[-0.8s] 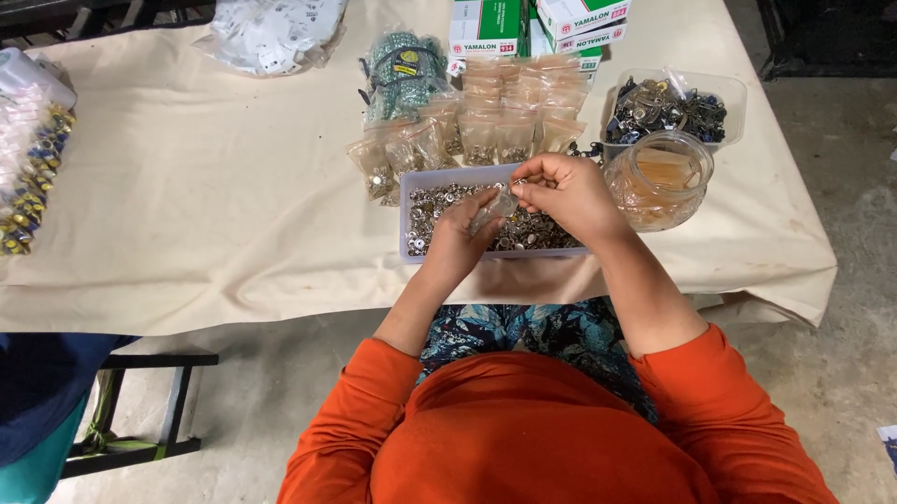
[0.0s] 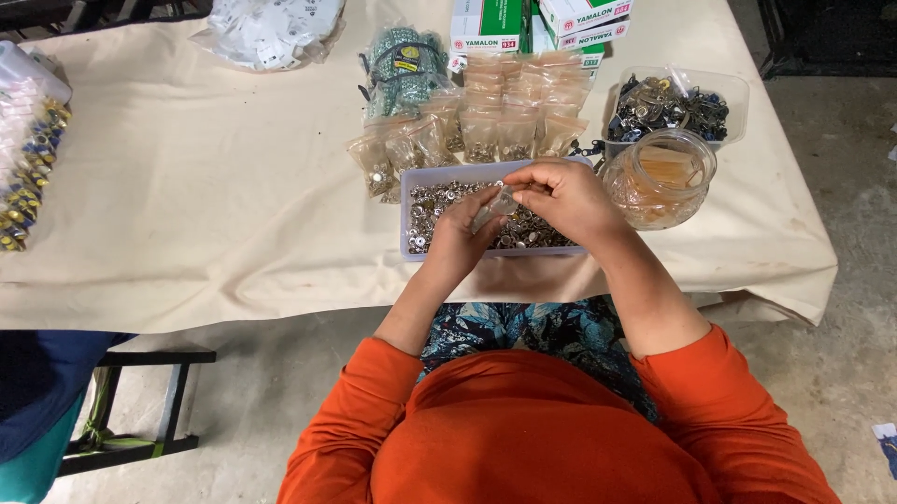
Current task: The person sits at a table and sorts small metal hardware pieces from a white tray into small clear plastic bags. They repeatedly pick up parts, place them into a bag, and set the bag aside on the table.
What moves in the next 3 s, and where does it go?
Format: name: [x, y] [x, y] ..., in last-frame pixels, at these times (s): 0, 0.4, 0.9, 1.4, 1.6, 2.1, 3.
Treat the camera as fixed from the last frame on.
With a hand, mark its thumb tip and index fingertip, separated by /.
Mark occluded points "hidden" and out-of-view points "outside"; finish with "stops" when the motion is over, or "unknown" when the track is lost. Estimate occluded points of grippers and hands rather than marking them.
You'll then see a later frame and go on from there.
small silver metal fasteners: hidden hidden hidden [537, 173] [517, 190] [512, 188] [516, 198]
right hand: [513, 197]/[504, 183] [527, 214]/[512, 201] [519, 216]/[515, 209] [542, 181]/[534, 165] [524, 185]/[516, 171] [519, 181]/[508, 172] [522, 186]/[504, 178]

